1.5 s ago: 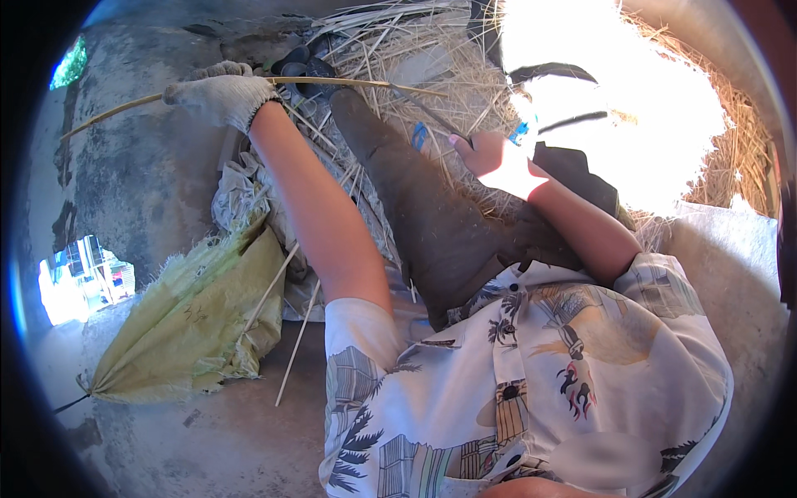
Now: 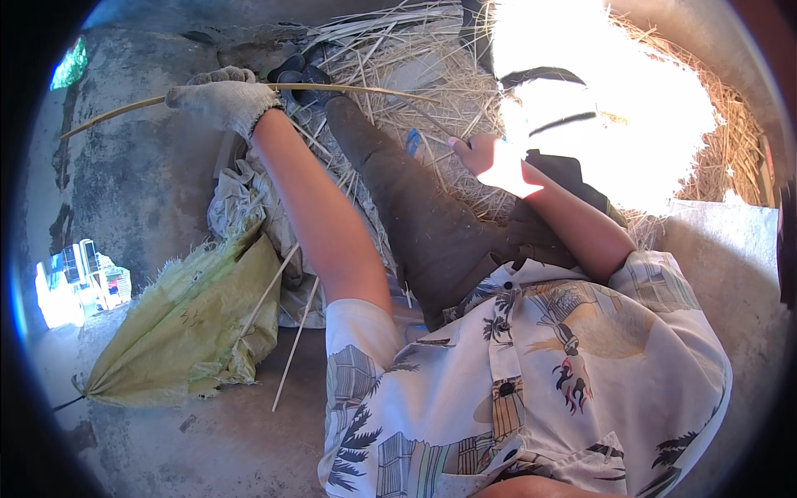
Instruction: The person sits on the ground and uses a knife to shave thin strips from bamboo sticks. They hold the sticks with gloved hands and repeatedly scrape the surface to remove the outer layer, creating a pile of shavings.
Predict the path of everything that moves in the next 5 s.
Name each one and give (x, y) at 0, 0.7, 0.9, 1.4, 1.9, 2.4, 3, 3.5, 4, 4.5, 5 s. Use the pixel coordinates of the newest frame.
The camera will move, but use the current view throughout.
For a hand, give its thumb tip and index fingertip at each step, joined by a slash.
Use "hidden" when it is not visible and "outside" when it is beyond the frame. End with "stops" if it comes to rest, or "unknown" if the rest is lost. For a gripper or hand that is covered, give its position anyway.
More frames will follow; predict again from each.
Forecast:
long thin bamboo strip: (249, 87) (250, 83) (252, 80) (252, 76) (250, 80) (238, 89) (237, 92) (241, 92) (245, 68) (232, 86) (234, 91)
dark-bladed knife: (443, 127) (448, 128) (449, 124) (450, 122) (458, 116) (437, 120) (435, 118) (420, 68) (419, 105) (443, 80) (449, 72)
left hand: (167, 108)/(207, 82) (168, 95)/(210, 73) (171, 95)/(210, 71) (168, 91)/(214, 69) (173, 88)/(215, 70) (177, 98)/(212, 77) (171, 116)/(217, 101) (185, 107)/(235, 86) (196, 84)/(243, 66) (174, 113)/(225, 87) (157, 125)/(219, 87)
right hand: (452, 139)/(475, 163) (455, 136)/(479, 161) (457, 134)/(481, 159) (454, 134)/(479, 159) (459, 110)/(460, 128) (440, 114)/(446, 132) (434, 113)/(441, 130) (430, 94)/(437, 114) (432, 108)/(440, 115) (448, 102)/(452, 115) (451, 93)/(457, 107)

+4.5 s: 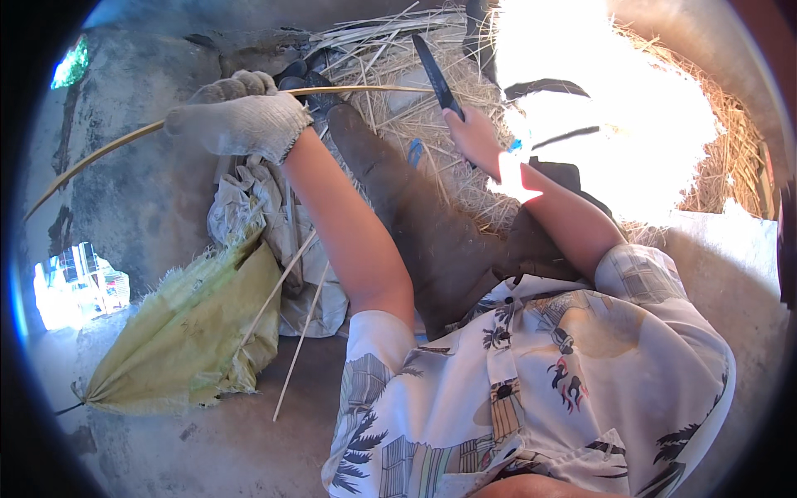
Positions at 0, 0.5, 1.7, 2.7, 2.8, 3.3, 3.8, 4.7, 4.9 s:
long thin bamboo strip: (230, 101) (232, 107) (254, 92) (235, 142) (235, 143) (236, 141) (237, 147) (235, 156) (245, 155)
dark-bladed knife: (445, 93) (451, 85) (441, 128) (418, 159) (419, 159) (419, 159) (418, 160) (402, 151) (413, 151)
left hand: (171, 128)/(224, 101) (153, 142)/(217, 103) (212, 99)/(264, 90) (191, 160)/(229, 137) (190, 163)/(228, 140) (191, 166)/(231, 139) (190, 173)/(228, 145) (197, 175)/(237, 155) (203, 175)/(243, 159)
right hand: (449, 116)/(454, 129) (452, 107)/(458, 121) (452, 138)/(467, 163) (436, 175)/(454, 182) (435, 175)/(452, 181) (434, 175)/(451, 181) (433, 176)/(452, 181) (418, 164)/(436, 166) (419, 145)/(437, 159)

